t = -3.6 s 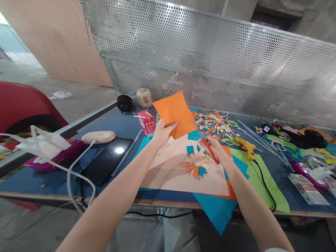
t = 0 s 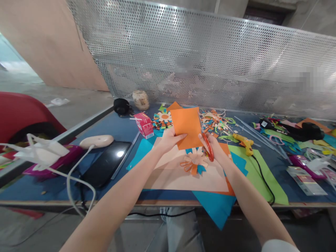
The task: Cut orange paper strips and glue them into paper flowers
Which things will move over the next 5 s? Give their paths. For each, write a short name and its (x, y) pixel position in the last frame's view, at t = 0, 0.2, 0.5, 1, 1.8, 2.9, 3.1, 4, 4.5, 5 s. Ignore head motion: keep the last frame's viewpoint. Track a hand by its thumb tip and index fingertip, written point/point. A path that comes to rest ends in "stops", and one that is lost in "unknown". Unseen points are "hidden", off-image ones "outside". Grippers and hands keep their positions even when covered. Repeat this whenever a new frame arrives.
orange paper sheet: (187, 127) (187, 127) (190, 130) (187, 129) (166, 119) (178, 119) (181, 119) (173, 115) stops
red-handled scissors: (206, 143) (206, 143) (207, 142) (212, 137) (207, 139) (212, 135) (209, 137) (212, 145) stops
left hand: (187, 135)/(187, 129) (187, 135)/(187, 129) (189, 138)/(190, 131) (187, 135)/(186, 128) (167, 125)/(165, 118) (178, 125)/(178, 121) (182, 128)/(181, 122) (176, 123)/(173, 119) stops
right hand: (199, 135)/(202, 139) (201, 135)/(202, 139) (201, 135)/(201, 138) (203, 129)/(209, 135) (206, 138)/(209, 133) (199, 133)/(206, 133) (198, 140)/(203, 138) (202, 144)/(209, 145) unknown

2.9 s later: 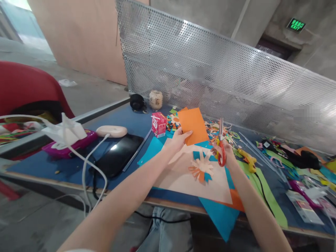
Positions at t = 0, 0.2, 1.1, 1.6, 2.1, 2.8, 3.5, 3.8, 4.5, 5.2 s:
red-handled scissors: (222, 146) (220, 148) (220, 156) (219, 155) (218, 155) (218, 154) (219, 156) (218, 157) (217, 157) (225, 151)
right hand: (211, 142)/(215, 143) (209, 148)/(213, 147) (211, 153)/(216, 154) unknown

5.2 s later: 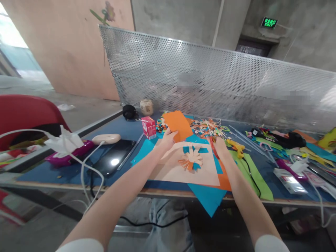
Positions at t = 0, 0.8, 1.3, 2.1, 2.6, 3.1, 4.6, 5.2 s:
orange paper sheet: (178, 125) (189, 128) (188, 128) (168, 115) (173, 116) stops
red-handled scissors: (213, 143) (206, 142) (208, 141) (206, 147) stops
left hand: (180, 132)/(177, 127) (190, 137)/(191, 134) (190, 137)/(191, 133) (177, 125)/(177, 124) (181, 128)/(182, 128) (182, 128)/(182, 127) (183, 129)/(184, 128) (182, 129)/(184, 129)
right hand: (206, 138)/(212, 141) (199, 141)/(203, 139) (200, 140)/(205, 138) (198, 144)/(205, 143) (197, 144)/(205, 144) stops

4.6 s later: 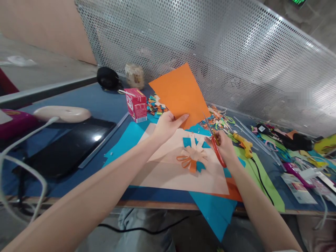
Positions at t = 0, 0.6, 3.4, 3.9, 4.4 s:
orange paper sheet: (180, 95) (180, 96) hidden (188, 105) (190, 108)

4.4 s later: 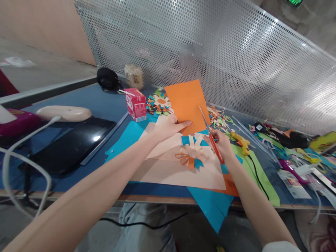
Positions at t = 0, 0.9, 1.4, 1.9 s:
orange paper sheet: (188, 107) (192, 112) stops

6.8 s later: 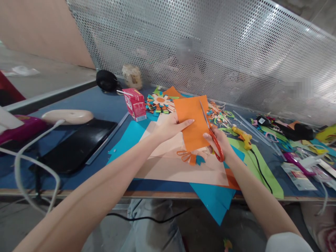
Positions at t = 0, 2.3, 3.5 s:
orange paper sheet: (192, 123) (181, 128) (181, 128)
red-handled scissors: (212, 133) hidden (219, 129)
orange paper strip: hidden (192, 123) (198, 114)
left hand: (195, 120)/(195, 118) (199, 138)/(199, 134) (189, 106)/(188, 101)

